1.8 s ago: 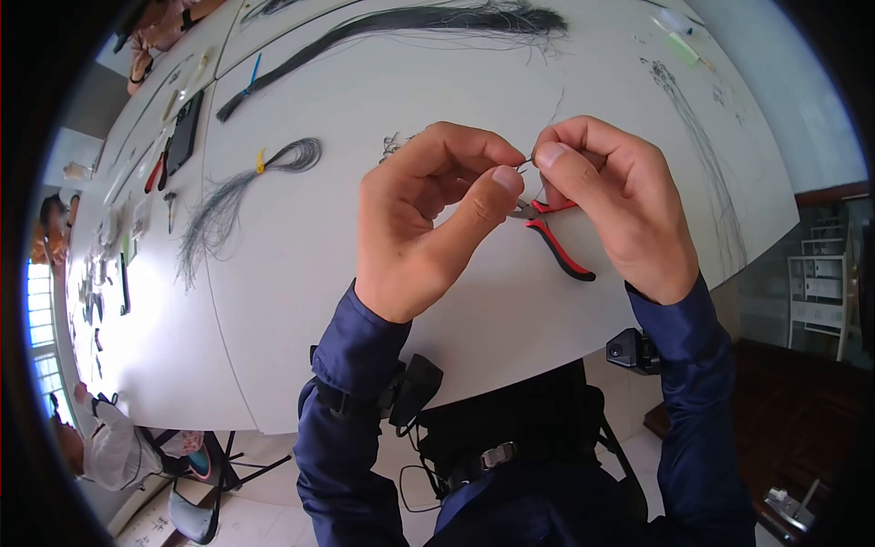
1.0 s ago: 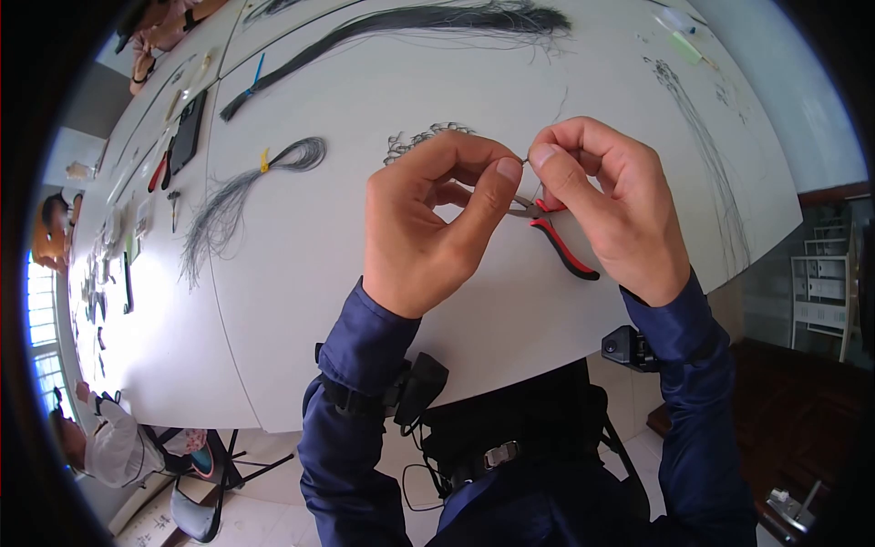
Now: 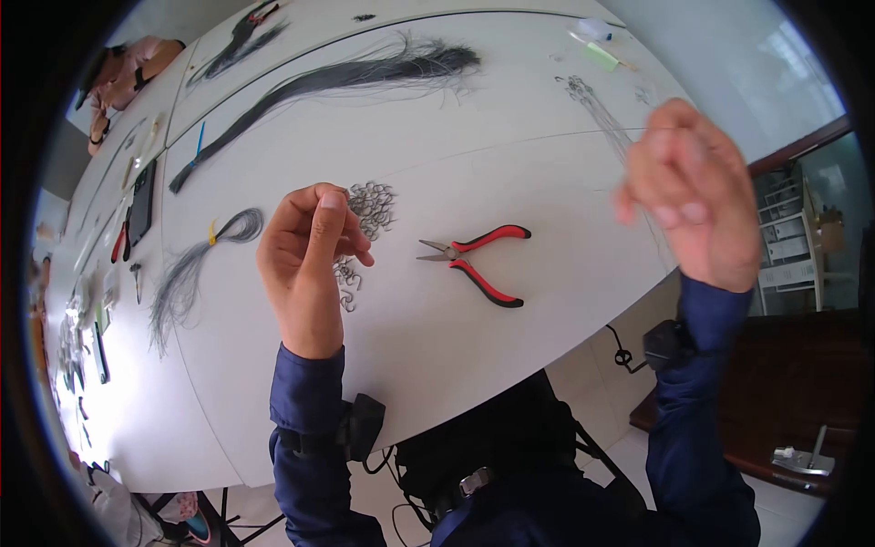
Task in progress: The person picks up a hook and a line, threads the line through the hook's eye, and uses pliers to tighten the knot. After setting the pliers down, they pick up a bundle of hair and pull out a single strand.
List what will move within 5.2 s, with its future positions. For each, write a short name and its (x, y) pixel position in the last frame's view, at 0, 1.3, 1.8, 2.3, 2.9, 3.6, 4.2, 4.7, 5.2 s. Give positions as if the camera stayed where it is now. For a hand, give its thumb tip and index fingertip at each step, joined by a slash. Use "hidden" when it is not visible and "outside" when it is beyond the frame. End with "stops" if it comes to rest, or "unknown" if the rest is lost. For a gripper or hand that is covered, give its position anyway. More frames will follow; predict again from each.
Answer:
fishing hook with tied line: (347, 201) (390, 216) (269, 207) (209, 276) (172, 232) hidden hidden hidden hidden
single thin gray line strand: hidden hidden hidden hidden hidden hidden (264, 205) (250, 198) (265, 161)
left hand: (334, 194)/(350, 200) (376, 213)/(391, 207) (252, 202)/(264, 179) (195, 233)/(200, 211) (169, 242)/(173, 222) (214, 241)/(209, 233) (213, 243)/(209, 232) (214, 245)/(213, 237) (213, 244)/(211, 239)
right hand: (684, 129)/(638, 143) (697, 110)/(690, 121) (623, 451)/(651, 411) (608, 535)/(617, 492) (447, 542)/(437, 516) (255, 214)/(271, 207) (262, 197)/(275, 195) (243, 192)/(258, 198) (290, 113)/(290, 123)

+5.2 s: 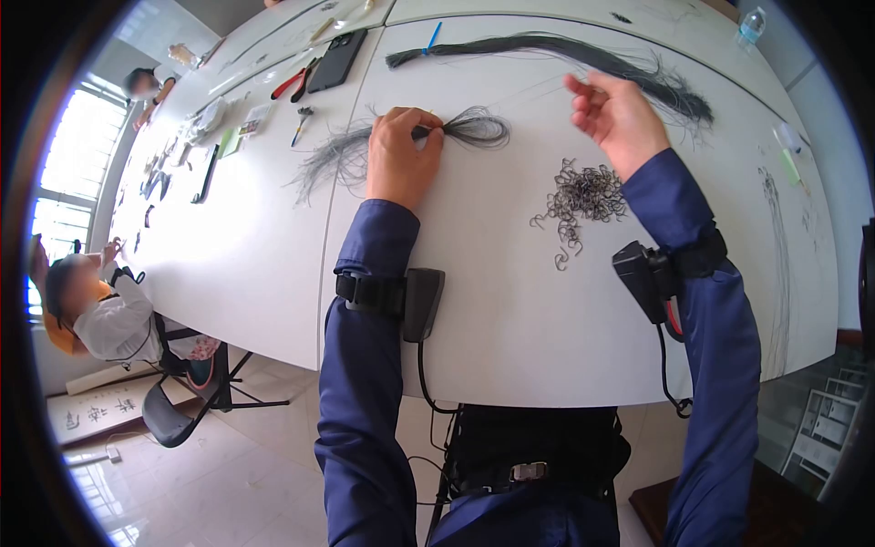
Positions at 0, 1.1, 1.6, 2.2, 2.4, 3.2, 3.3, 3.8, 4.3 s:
red-handled pliers: (673, 317) (673, 317) (673, 317) (673, 317) (683, 283) (691, 260) stops
single thin gray line strand: (540, 94) (675, 251) (710, 299) (697, 282) (730, 301) (654, 192) (652, 195) (670, 182) (656, 150)
left hand: (435, 133)/(435, 127) (623, 140)/(642, 154) (693, 224)/(710, 249) (683, 302)/(671, 315) (670, 304)/(679, 277) (609, 205)/(603, 169) (625, 217)/(621, 173) (573, 163)/(569, 169) (415, 115)/(420, 122)
right hand: (586, 71)/(581, 79) (730, 297)/(735, 296) (722, 328)/(723, 325) (729, 216)/(697, 227) (732, 208)/(707, 220) (675, 188)/(663, 198) (674, 187)/(660, 199) (739, 208)/(726, 215) (773, 205)/(760, 213)

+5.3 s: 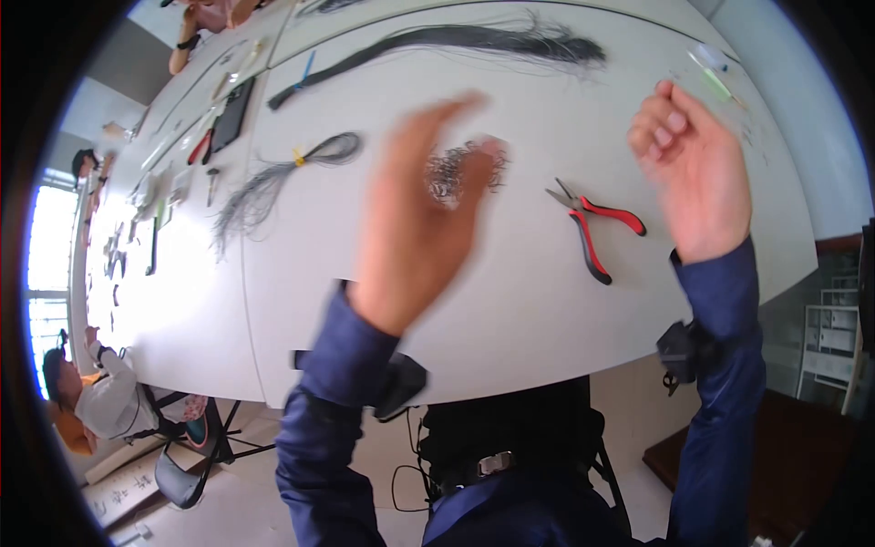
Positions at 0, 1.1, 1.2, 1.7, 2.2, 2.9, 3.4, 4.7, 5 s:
single thin gray line strand: (656, 88) (584, 123) (567, 106) (508, 94) (503, 92) (517, 92) stops
small metal fishing hook: hidden hidden hidden hidden (431, 153) (451, 146) (483, 144) (485, 142) (476, 135)
left hand: (492, 156)/(472, 107) (503, 204)/(493, 207) (510, 204)/(502, 204) (388, 154)/(388, 156) (419, 156)/(425, 144) (441, 150)/(445, 154) (468, 149)/(477, 154) (481, 148)/(478, 152) (460, 136)/(472, 142)
right hand: (673, 89)/(669, 97) (634, 156)/(644, 143) (591, 182)/(585, 131) (513, 139)/(518, 145) (512, 132)/(517, 142) (506, 131)/(496, 147) (495, 136)/(488, 150) (496, 140)/(488, 156) (496, 135)/(486, 147)

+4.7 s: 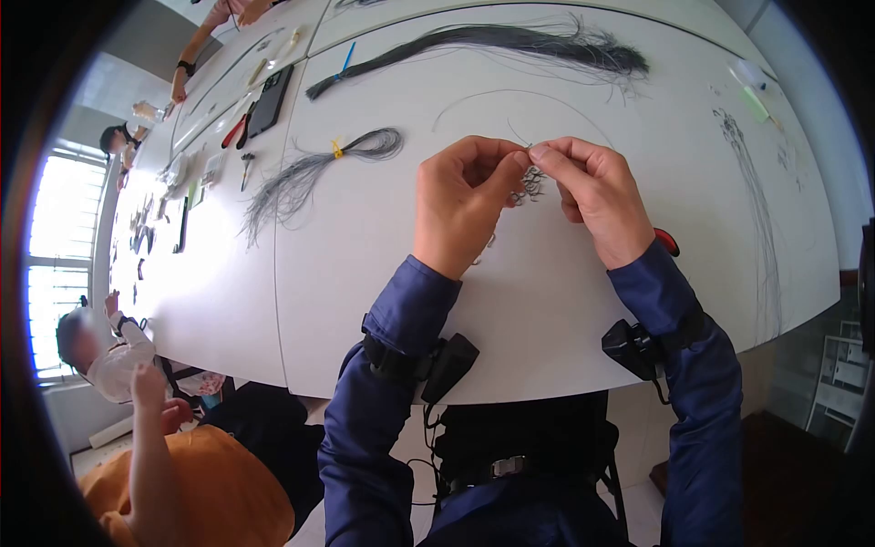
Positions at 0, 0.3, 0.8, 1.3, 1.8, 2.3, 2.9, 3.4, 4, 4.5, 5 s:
single thin gray line strand: (558, 100) (559, 101) (557, 101) (555, 101) (557, 101) (557, 101) (552, 102) (587, 107) (536, 178) (414, 235) (547, 180)
small metal fishing hook: (528, 150) (519, 143) (525, 148) (518, 138) (519, 141) (532, 154) (528, 153) (531, 163) (404, 113) (366, 138) (534, 186)
left hand: (523, 156)/(520, 160) (503, 143)/(514, 149) (515, 151)/(519, 150) (503, 142)/(519, 150) (511, 139)/(518, 150) (523, 158)/(520, 152) (519, 154)/(521, 164) (525, 162)/(524, 170) (388, 120)/(407, 128) (327, 157)/(350, 158) (516, 187)/(525, 196)
right hand: (539, 150)/(530, 164) (539, 144)/(528, 155) (536, 148)/(529, 157) (526, 152)/(519, 160) (524, 166)/(527, 165) (544, 152)/(547, 149) (543, 153)/(545, 150) (540, 160)/(542, 159) (601, 193)/(597, 199) (670, 192)/(669, 198) (629, 170)/(623, 174)

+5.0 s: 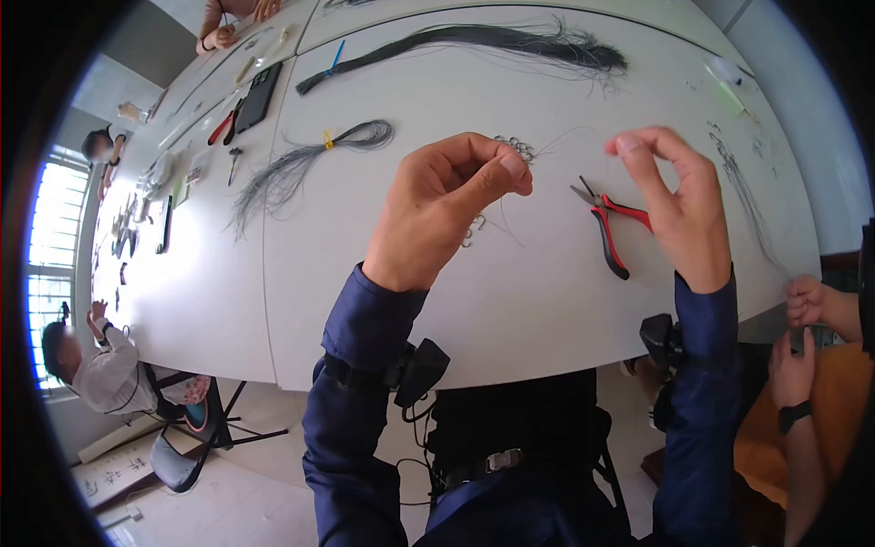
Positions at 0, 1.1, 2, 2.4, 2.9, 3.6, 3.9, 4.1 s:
single thin gray line strand: (540, 155) (514, 218) (520, 211) (523, 210) (522, 211) stops
small metal fishing hook: (529, 160) (493, 161) (499, 160) (502, 165) stops
left hand: (514, 159)/(519, 170) (482, 168)/(480, 162) (486, 165)/(481, 160) (488, 169)/(484, 163) stops
right hand: (613, 145)/(607, 153) (543, 144)/(536, 144) (530, 150)/(529, 156) (528, 161)/(532, 166) (527, 162)/(531, 167) (516, 160)/(515, 170) stops

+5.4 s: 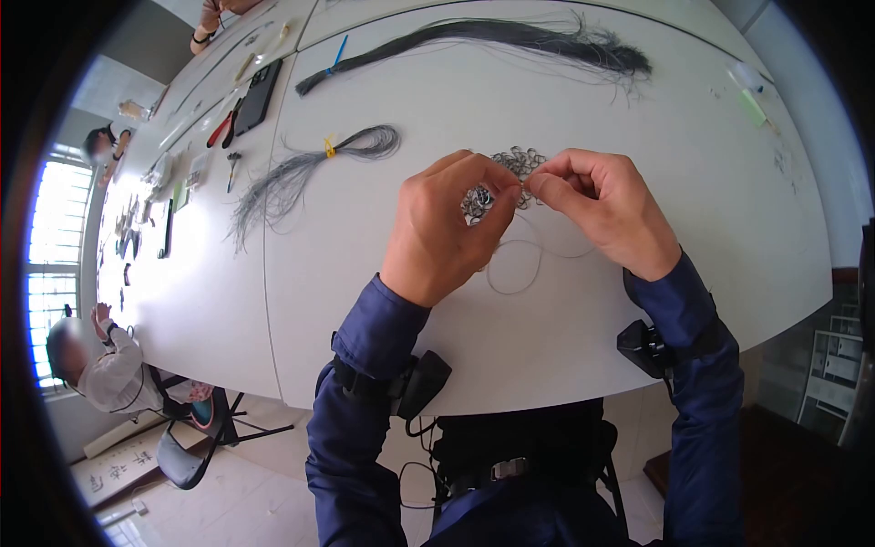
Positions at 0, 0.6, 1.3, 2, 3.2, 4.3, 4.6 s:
small metal fishing hook: (521, 187) (527, 192) (516, 183) (527, 182) (514, 174) (528, 175) (512, 166)
left hand: (508, 195)/(506, 187) (515, 200)/(512, 192) (509, 185)/(508, 186) (521, 185)/(520, 183) (504, 180)/(501, 173) (513, 178)/(511, 177) (503, 169)/(497, 166)

